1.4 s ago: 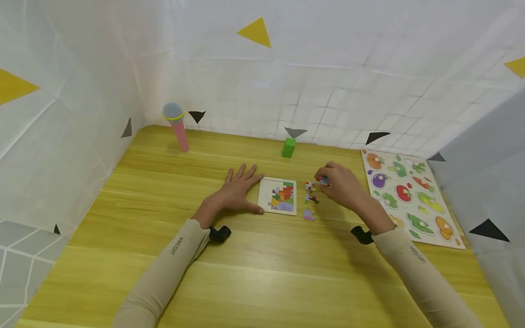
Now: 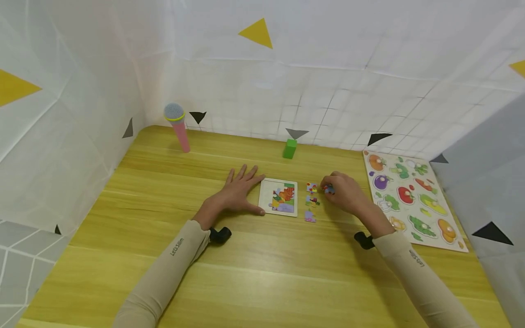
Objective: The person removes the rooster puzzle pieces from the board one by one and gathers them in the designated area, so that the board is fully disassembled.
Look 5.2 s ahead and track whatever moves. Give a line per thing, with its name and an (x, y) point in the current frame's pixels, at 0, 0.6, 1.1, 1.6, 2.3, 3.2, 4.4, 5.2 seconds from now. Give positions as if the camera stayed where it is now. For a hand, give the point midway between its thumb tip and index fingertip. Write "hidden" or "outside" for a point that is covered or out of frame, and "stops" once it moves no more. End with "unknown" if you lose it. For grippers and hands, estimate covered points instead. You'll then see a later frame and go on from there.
right hand: (329, 191) (325, 191) (310, 192) (298, 195) (283, 197) (280, 200) stops

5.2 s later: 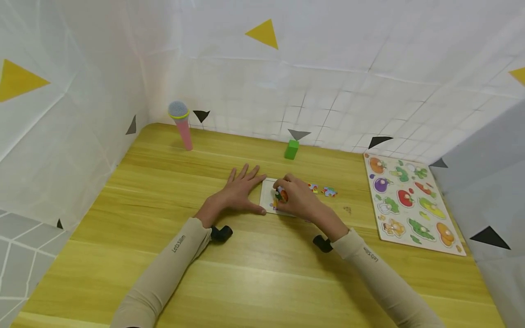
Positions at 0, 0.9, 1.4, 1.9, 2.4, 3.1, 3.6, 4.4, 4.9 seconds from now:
dark green multicolored puzzle piece: (279, 194) (295, 194) (309, 196) (321, 198) (331, 200) (331, 204) (330, 204) hidden hidden
right hand: (280, 198) (297, 199) (309, 201) (322, 203) (332, 204) (334, 208) (334, 208) (310, 201) (298, 202)

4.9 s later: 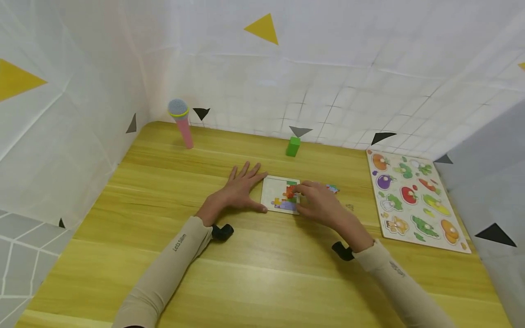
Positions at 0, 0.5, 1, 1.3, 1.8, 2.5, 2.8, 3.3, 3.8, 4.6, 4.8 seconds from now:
yellow and purple puzzle piece: (280, 203) (280, 203) (279, 203) (279, 203) (280, 203) (280, 203) (281, 201) (290, 207) (302, 212) (323, 216) (328, 217)
right hand: (299, 200) (288, 200) (283, 201) (283, 201) (284, 203) (283, 206) (283, 205) (291, 210) (304, 217) (322, 221) (327, 221)

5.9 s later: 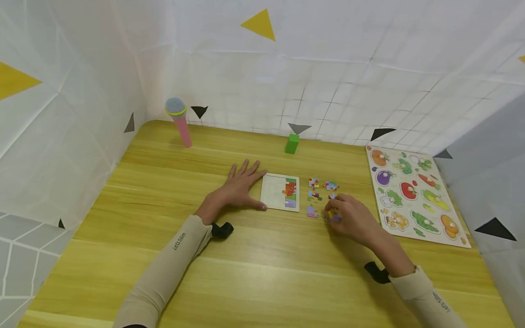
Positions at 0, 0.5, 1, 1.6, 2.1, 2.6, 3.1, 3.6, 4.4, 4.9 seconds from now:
green and red puzzle piece: (290, 182) (290, 182) (290, 182) (290, 182) (290, 184) (290, 184) (291, 183) (292, 181) (311, 183) (328, 187)
right hand: (334, 218) (325, 207) (310, 197) (298, 189) (292, 188) (292, 189) (293, 188) (293, 186) (313, 186) (328, 189)

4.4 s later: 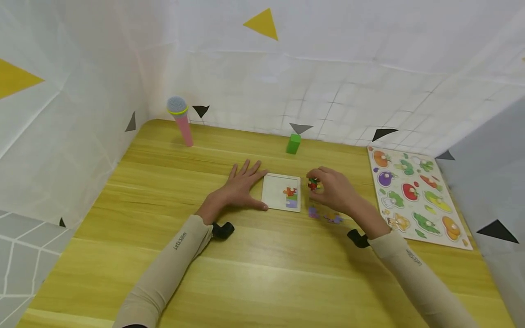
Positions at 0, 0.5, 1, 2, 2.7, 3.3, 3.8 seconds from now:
green and red puzzle piece: (313, 183) (329, 187) (342, 184) (349, 188) hidden hidden (349, 188)
right hand: (314, 186) (329, 189) (344, 187) (351, 191) (336, 191) (318, 191) (305, 191)

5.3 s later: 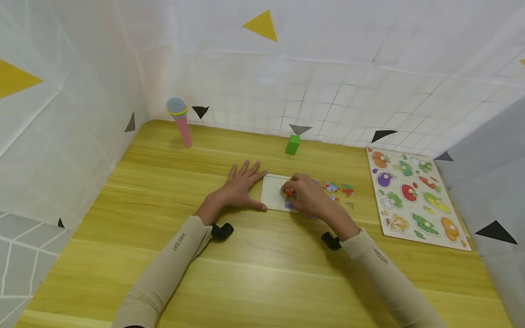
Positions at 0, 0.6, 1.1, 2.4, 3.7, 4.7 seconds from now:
orange puzzle piece: (290, 191) (289, 191) (294, 193) (329, 197) (349, 201) (347, 203)
right hand: (291, 196) (292, 196) (294, 197) (331, 201) (351, 205) (343, 206)

